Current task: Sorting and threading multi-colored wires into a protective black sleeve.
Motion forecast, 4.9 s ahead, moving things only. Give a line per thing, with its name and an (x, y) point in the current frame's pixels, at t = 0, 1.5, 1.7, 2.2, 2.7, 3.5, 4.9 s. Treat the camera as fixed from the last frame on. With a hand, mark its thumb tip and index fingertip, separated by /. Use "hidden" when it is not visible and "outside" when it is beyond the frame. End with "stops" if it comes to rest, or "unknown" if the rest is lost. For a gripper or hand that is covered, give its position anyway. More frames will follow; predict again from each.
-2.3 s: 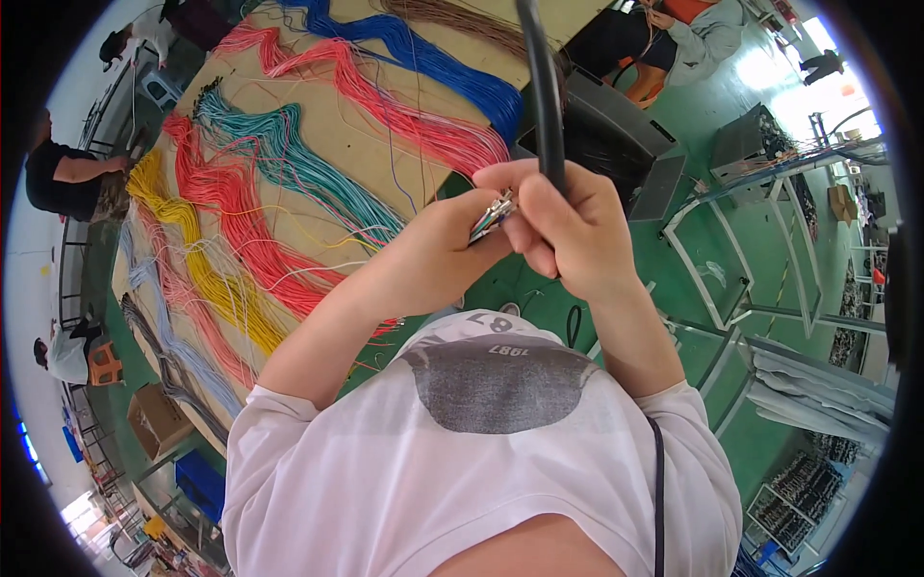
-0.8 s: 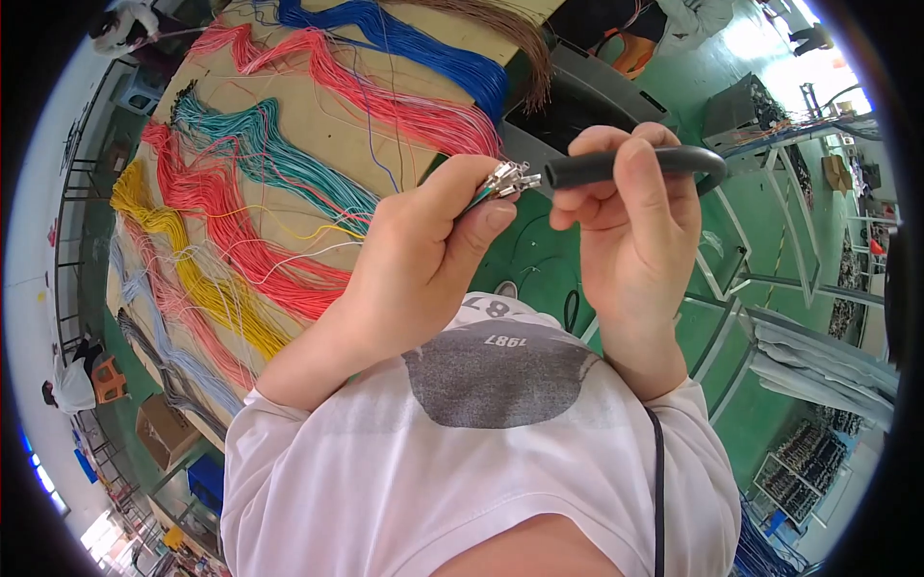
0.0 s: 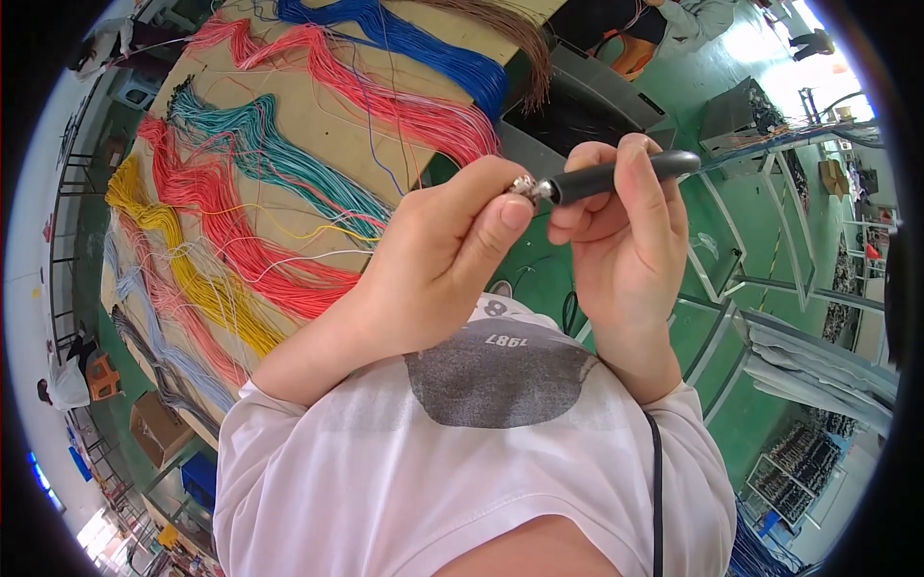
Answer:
black protective sleeve: (667, 164) (692, 187) (694, 201) (664, 162) (671, 169) (685, 193) (738, 200)
multi-colored wire bundle: (523, 188) (366, 217) (366, 212) (366, 221) (350, 231) (355, 235) (560, 172)
left hand: (525, 204)/(529, 208) (538, 220)/(508, 208) (529, 222)/(509, 209) (527, 235)/(546, 198) (522, 221)/(536, 194) (550, 169)/(562, 151) (518, 195)/(500, 215)
right hand: (642, 154)/(618, 162) (615, 184)/(633, 157) (629, 188)/(633, 162) (630, 155)/(611, 155) (629, 153)/(606, 158) (617, 165)/(594, 174) (725, 149)/(689, 121)

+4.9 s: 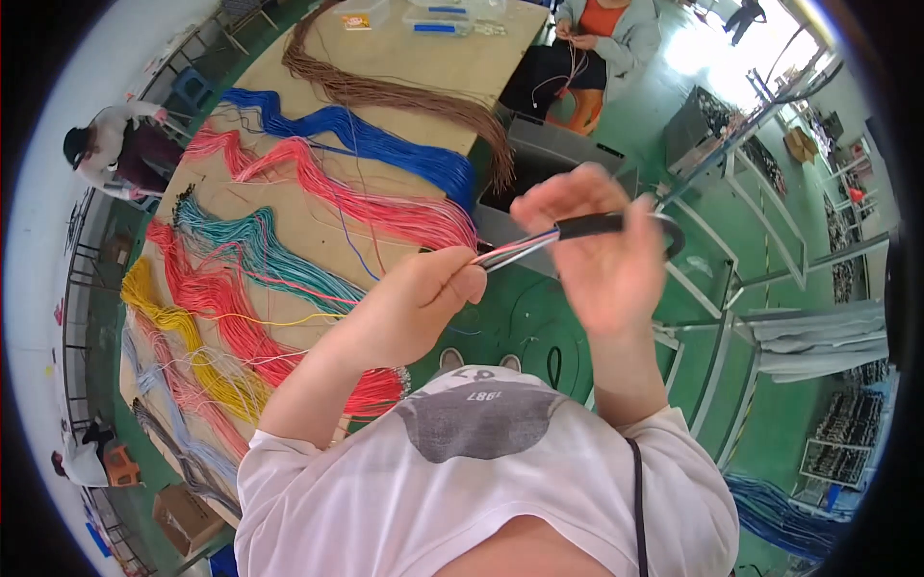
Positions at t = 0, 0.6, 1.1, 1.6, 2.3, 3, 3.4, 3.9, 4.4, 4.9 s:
black protective sleeve: (657, 226) (617, 220) (813, 243) (836, 356) (824, 253) (804, 209) (811, 216) (826, 251) (759, 251) (754, 264)
multi-colored wire bundle: (508, 252) (343, 306) (739, 313) (747, 264) (765, 258) (750, 179) (776, 184) (770, 207) (774, 209) (778, 204)
left hand: (478, 279)/(468, 297) (486, 294)/(483, 299) (677, 335)/(643, 340) (727, 284)/(709, 296) (759, 262)/(748, 281) (754, 192)/(734, 206) (769, 175)/(750, 196) (761, 207)/(743, 212) (768, 208)/(748, 223) (779, 218)/(758, 228)
right hand: (637, 187)/(595, 178) (568, 204)/(537, 251) (873, 295)/(853, 330) (840, 286)/(825, 305) (805, 227)/(793, 253) (790, 166)/(785, 189) (824, 185)/(818, 205) (823, 196)/(813, 227) (824, 193)/(819, 225) (831, 197)/(825, 228)

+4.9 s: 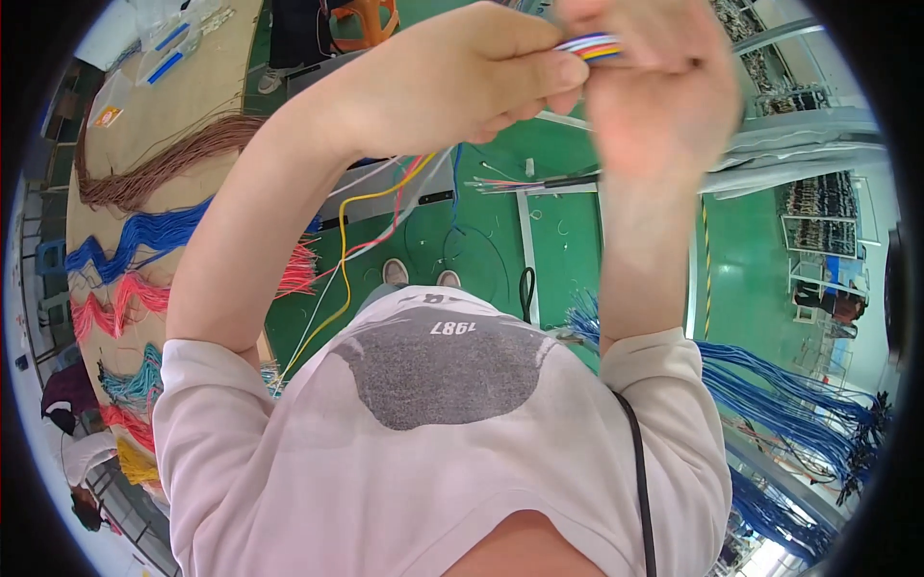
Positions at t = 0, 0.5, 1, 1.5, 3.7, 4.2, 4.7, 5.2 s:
black protective sleeve: (575, 182) (615, 125) (754, 53) hidden hidden hidden hidden hidden
multi-colored wire bundle: (585, 49) (625, 20) hidden hidden hidden hidden hidden hidden
left hand: (595, 79)/(555, 116) (576, 17)/(539, 66) outside unknown
right hand: outside/(727, 63) outside/(734, 14) unknown

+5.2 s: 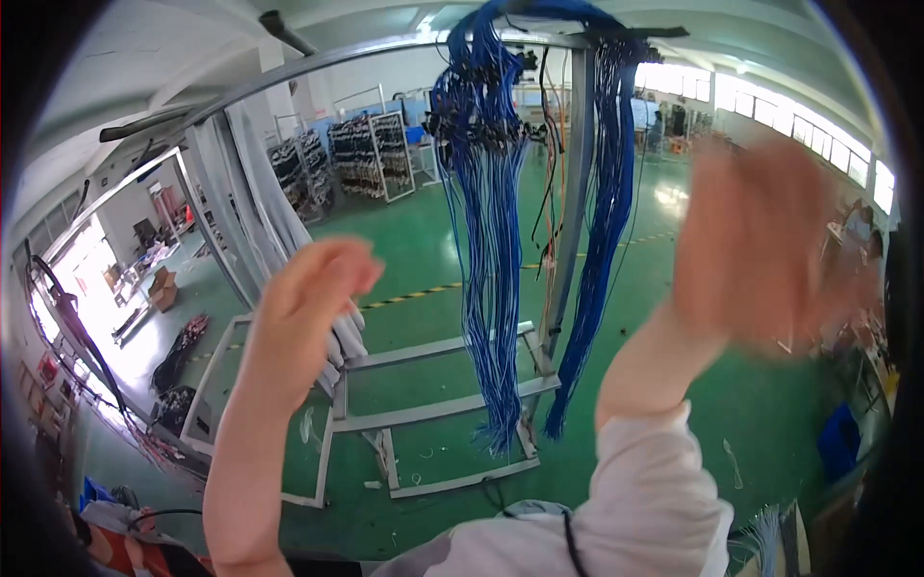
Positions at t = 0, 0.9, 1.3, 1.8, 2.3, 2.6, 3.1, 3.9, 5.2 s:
long blue wire: hidden (684, 143) (594, 399) outside outside (479, 532) (460, 560) outside outside
left hand: (341, 231)/(364, 228) (187, 528)/(180, 511) (488, 509)/(494, 496) outside outside outside (530, 543)/(524, 544) outside outside
right hand: (823, 240)/(797, 194) (704, 99)/(710, 104) (515, 424)/(520, 462) (478, 331)/(497, 345) (535, 301)/(554, 308) (602, 246)/(613, 253) (541, 505)/(536, 503) outside outside

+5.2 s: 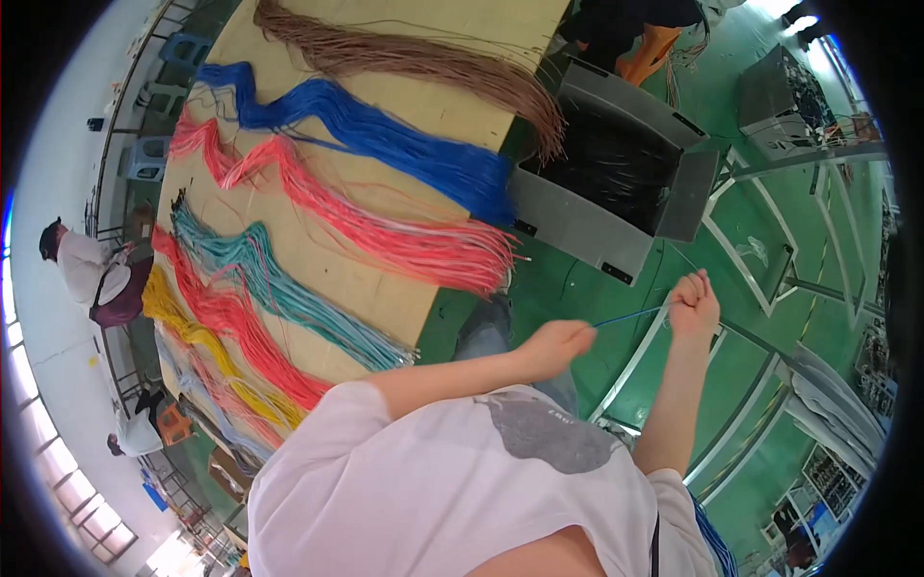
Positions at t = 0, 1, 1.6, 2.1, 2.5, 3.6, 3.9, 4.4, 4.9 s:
long blue wire: (630, 316) (527, 166) (591, 198) (609, 175) (600, 190) (548, 128) (506, 135) (458, 140) (467, 215)
brown wire: hidden (618, 126) (548, 158) (418, 164) (548, 141) (367, 163) (347, 161) (318, 214) (322, 271)
pink wire: hidden hidden hidden hidden hidden (539, 153) (448, 207) (443, 191) (452, 239)
left hand: (590, 336)/(579, 351) (520, 129)/(520, 126) (506, 173)/(501, 171) (486, 188)/(489, 184) (472, 226)/(473, 218) (472, 214)/(478, 197) (439, 219)/(452, 230) (448, 241)/(454, 255) (463, 257)/(472, 266)
right hand: (709, 275)/(707, 277) (584, 107)/(551, 113) (638, 165)/(622, 165) (545, 163)/(527, 169) (675, 156)/(657, 167) (495, 161)/(462, 192) (465, 139)/(435, 154) (443, 154)/(409, 181) (443, 142)/(405, 182)

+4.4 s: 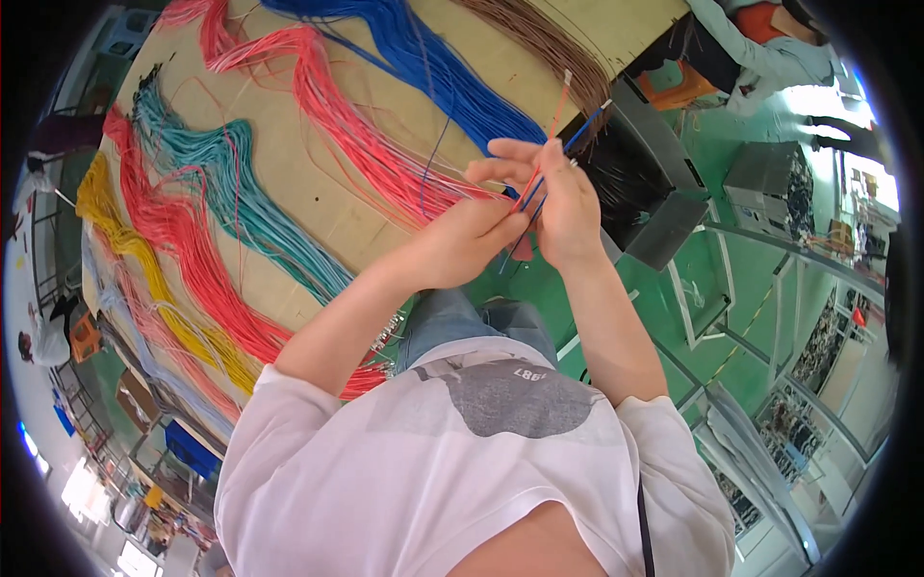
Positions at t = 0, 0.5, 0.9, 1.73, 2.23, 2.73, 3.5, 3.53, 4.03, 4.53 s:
long blue wire: (577, 134) (557, 210) (374, 230) (335, 239) (375, 174) (337, 282) (251, 316) stops
brown wire: (375, 137) (351, 208) (338, 259) (281, 206) (329, 215) hidden hidden hidden hidden hidden
pink wire: (537, 173) (526, 224) (430, 229) (288, 246) (361, 248) (336, 257) (240, 310) stops
teal wire: hidden hidden hidden (243, 289) (252, 284) (275, 295) (269, 338) (271, 337) (270, 334) hidden
loose white wires: (180, 325) (180, 325) (180, 325) (180, 325) (180, 325) (180, 325) (227, 369) (230, 368) (233, 390) (231, 380)
left hand: (520, 224)/(511, 237) (522, 243)/(517, 251) (493, 264)/(485, 250) (255, 300)/(267, 305) (276, 322)/(287, 329) (260, 252)/(269, 251) (242, 370)/(238, 370) (242, 373)/(238, 373) (227, 408)/(228, 407) (260, 378)/(259, 381)
right hand: (563, 141)/(502, 145) (582, 136)/(528, 154) (507, 191)/(496, 220) (289, 258)/(293, 294) (364, 191)/(359, 194) (309, 259)/(311, 257) (242, 318)/(271, 322) stops

